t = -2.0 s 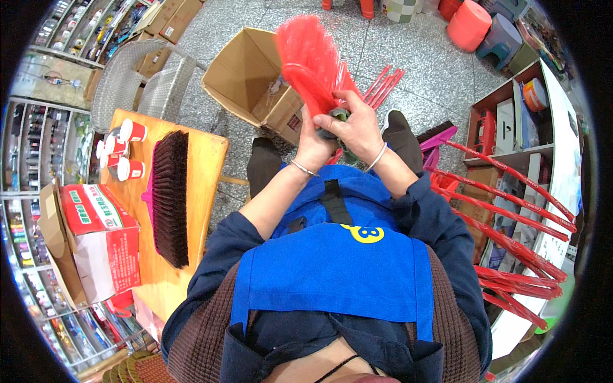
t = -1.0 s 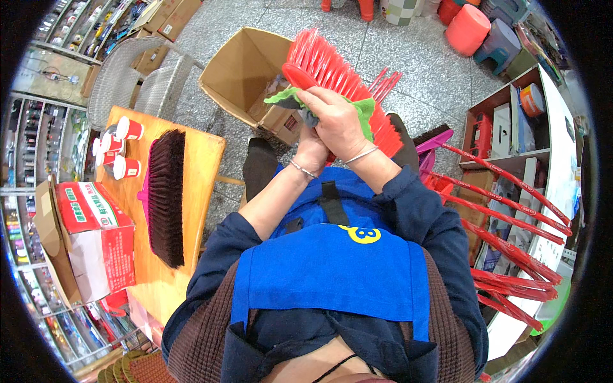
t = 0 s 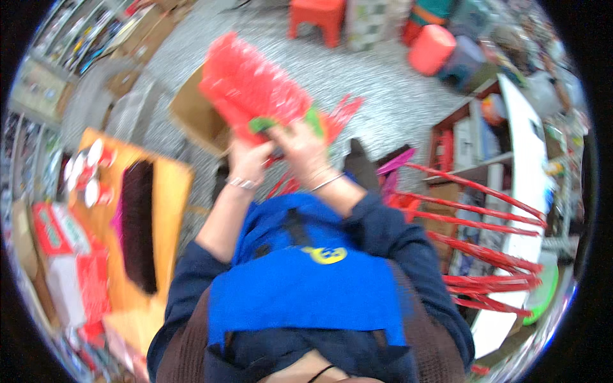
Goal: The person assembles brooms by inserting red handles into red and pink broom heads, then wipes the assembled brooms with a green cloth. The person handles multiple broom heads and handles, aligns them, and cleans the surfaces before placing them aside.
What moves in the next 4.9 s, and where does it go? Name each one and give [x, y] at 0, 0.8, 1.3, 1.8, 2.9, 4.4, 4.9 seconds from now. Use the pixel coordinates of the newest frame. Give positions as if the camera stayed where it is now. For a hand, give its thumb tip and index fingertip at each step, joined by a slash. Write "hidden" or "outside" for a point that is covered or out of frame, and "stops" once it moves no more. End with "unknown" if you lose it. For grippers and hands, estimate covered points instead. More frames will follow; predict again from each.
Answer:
red broom head: [257, 91] [252, 121] [248, 104] [259, 91] [259, 96] [68, 82] [54, 107]
red broom handle: hidden hidden hidden hidden [321, 149] [284, 125] [280, 127]
green and grey cloth: [292, 123] [306, 177] [315, 192] [321, 180] [308, 169] [351, 134] [385, 166]
left hand: [275, 143]/[263, 116] [228, 130]/[231, 126] [228, 118]/[233, 115] [237, 100]/[241, 99] [239, 105]/[244, 103] [77, 82]/[84, 68] [60, 105]/[68, 86]
right hand: [283, 143]/[276, 133] [324, 144]/[313, 151] [314, 173]/[313, 174] [317, 166]/[320, 172] [308, 159]/[308, 157] [338, 155]/[337, 143] [331, 162]/[334, 154]

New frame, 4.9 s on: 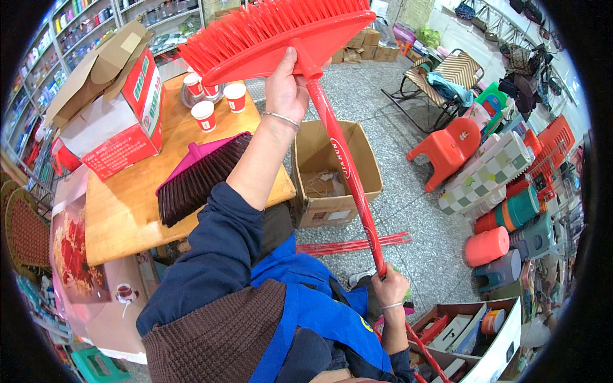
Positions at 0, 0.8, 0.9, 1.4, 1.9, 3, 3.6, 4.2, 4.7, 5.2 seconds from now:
red broom head: [280, 38] [283, 42] [283, 43] [309, 55] [324, 54] outside [273, 2] [394, 119] [399, 101] [401, 121]
red broom handle: [369, 225] [369, 232] [368, 233] [370, 239] [371, 250] [378, 212] [374, 208] [382, 277] [393, 264] [384, 276]
green and grey cloth: [404, 304] [401, 297] [401, 298] [390, 304] [379, 311] [394, 286] [426, 313] [380, 279] [381, 276] [373, 287]
left hand: [289, 47]/[300, 41] [294, 55]/[302, 47] [296, 56]/[302, 47] [328, 76]/[330, 68] [323, 76]/[344, 91] outside/[281, 6] [273, 21]/[286, 31] [375, 150]/[389, 166] [399, 173]/[404, 173] [379, 157]/[403, 169]
right hand: [376, 274]/[383, 271] [375, 278]/[379, 275] [374, 278]/[379, 275] [368, 283]/[377, 268] [361, 292]/[365, 275] [392, 286]/[401, 279] [450, 318]/[442, 309] [372, 282]/[376, 266] [381, 280]/[393, 265] [372, 287]/[374, 267]

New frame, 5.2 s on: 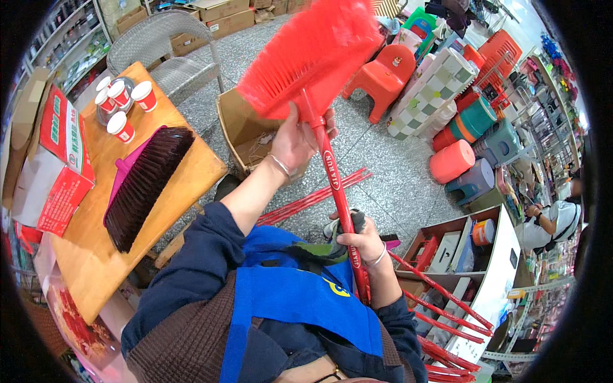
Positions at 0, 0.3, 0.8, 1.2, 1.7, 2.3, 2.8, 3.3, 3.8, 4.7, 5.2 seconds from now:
red broom head: [311, 57] [303, 73] [303, 75] [289, 87] [309, 107] [305, 104] [343, 65] [280, 39] [267, 55] [277, 74] [295, 75]
red broom handle: [347, 225] [348, 215] [340, 211] [342, 230] [340, 239] [335, 238] [348, 203] [329, 183] [328, 184] [331, 184] [341, 203]
green and grey cloth: [340, 239] [346, 220] [340, 228] [360, 224] [342, 154] [396, 180] [334, 233] [334, 209] [331, 206] [332, 206] [326, 244]
left hand: [298, 102]/[330, 107] [310, 122]/[323, 123] [297, 118]/[317, 122] [311, 120]/[318, 121] [346, 152]/[347, 149] [336, 150]/[336, 154] [342, 113]/[344, 121] [306, 89]/[294, 85] [293, 90]/[285, 84] [297, 87]/[299, 89] [278, 103]/[288, 92]
right hand: [338, 240]/[334, 218] [340, 226]/[347, 203] [336, 228]/[343, 206] [363, 210]/[366, 205] [341, 155]/[333, 138] [393, 174]/[392, 171] [339, 221]/[346, 216] [331, 210]/[340, 194] [329, 212]/[336, 194] [334, 215]/[341, 197] [337, 234]/[327, 215]

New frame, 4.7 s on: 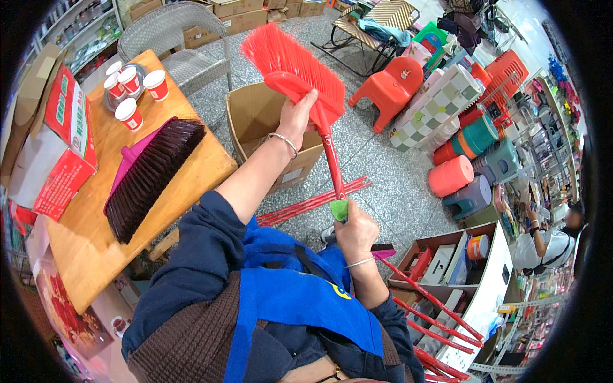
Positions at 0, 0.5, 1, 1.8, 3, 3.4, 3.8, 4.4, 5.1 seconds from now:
red broom head: [297, 77] [316, 80] [265, 38] [261, 73] [360, 145] [358, 150] [346, 161] [362, 168] [340, 172]
red broom handle: [339, 190] [349, 209] [343, 192] [306, 161] [338, 177] [336, 179] [325, 193] [344, 185] [349, 192]
green and grey cloth: [339, 212] [332, 248] [336, 225] [305, 202] [332, 185] [327, 190] [313, 216] [336, 191] [337, 204]
left hand: [316, 92]/[317, 94] [297, 106]/[306, 96] [265, 60]/[302, 62] [306, 110]/[319, 118] [338, 197]/[331, 157] [340, 190]/[336, 158] [331, 208]/[328, 173] [343, 233]/[346, 201] [326, 241]/[314, 235]
right hand: [339, 220]/[349, 203] [345, 239]/[334, 219] [335, 220]/[325, 198] [300, 186]/[315, 169] [328, 182]/[335, 184] [327, 179]/[332, 179] [317, 194]/[320, 190] [333, 186]/[342, 177] [337, 189]/[341, 186]

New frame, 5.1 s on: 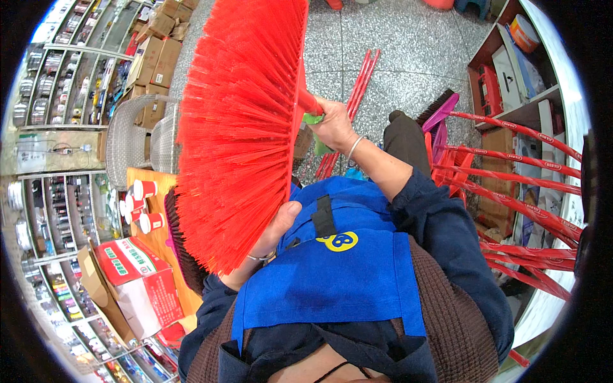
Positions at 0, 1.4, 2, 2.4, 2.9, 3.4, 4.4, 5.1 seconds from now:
red broom head: [244, 129] [302, 66] [329, 107] [292, 77] [254, 79] [247, 65] [244, 81] [245, 87]
red broom handle: [315, 107] [326, 115] [319, 105] [315, 100] [310, 93] [313, 79] hidden [314, 84]
green and grey cloth: [315, 129] [329, 136] hidden hidden hidden hidden hidden [316, 115]
left hand: [293, 203]/[285, 201] [205, 154]/[195, 106] [205, 89]/[210, 77] [245, 94]/[231, 80] [327, 141]/[298, 121] [315, 133]/[263, 103] [311, 137]/[295, 118] [286, 150]/[266, 119]
right hand: [300, 117]/[301, 111] [314, 130]/[305, 119] [309, 134]/[307, 123] [302, 104]/[304, 96] [298, 98]/[303, 93] [303, 86]/[308, 80] [294, 95]/[296, 87] [302, 94]/[300, 84]

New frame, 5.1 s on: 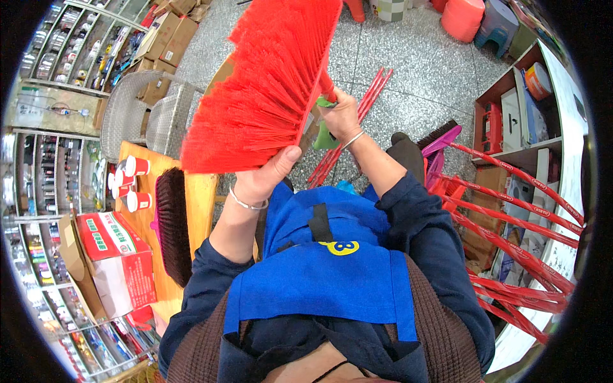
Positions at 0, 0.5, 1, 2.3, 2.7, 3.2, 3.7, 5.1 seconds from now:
red broom head: [268, 86] [293, 59] [226, 2] hidden [129, 84] [279, 19] [325, 98] [312, 38]
red broom handle: [329, 94] [347, 103] [305, 73] [255, 104] [306, 128] [383, 137] [402, 194] [407, 222]
green and grey cloth: [326, 124] [335, 126] [302, 127] [368, 167] [419, 218] [410, 212] [430, 245] [421, 262]
left hand: [298, 157]/[282, 122] [262, 134]/[245, 97] [325, 148]/[311, 117] [163, 52]/[185, 46] [232, 71]/[239, 77] [375, 141]/[374, 128] [284, 83]/[278, 74] [384, 126]/[387, 119]
right hand: [315, 101]/[315, 91] [330, 108]/[334, 94] [284, 85]/[290, 77] [317, 135]/[316, 104] [391, 201]/[392, 181] [384, 166]/[384, 135] [403, 220]/[400, 203] [394, 245]/[399, 227]

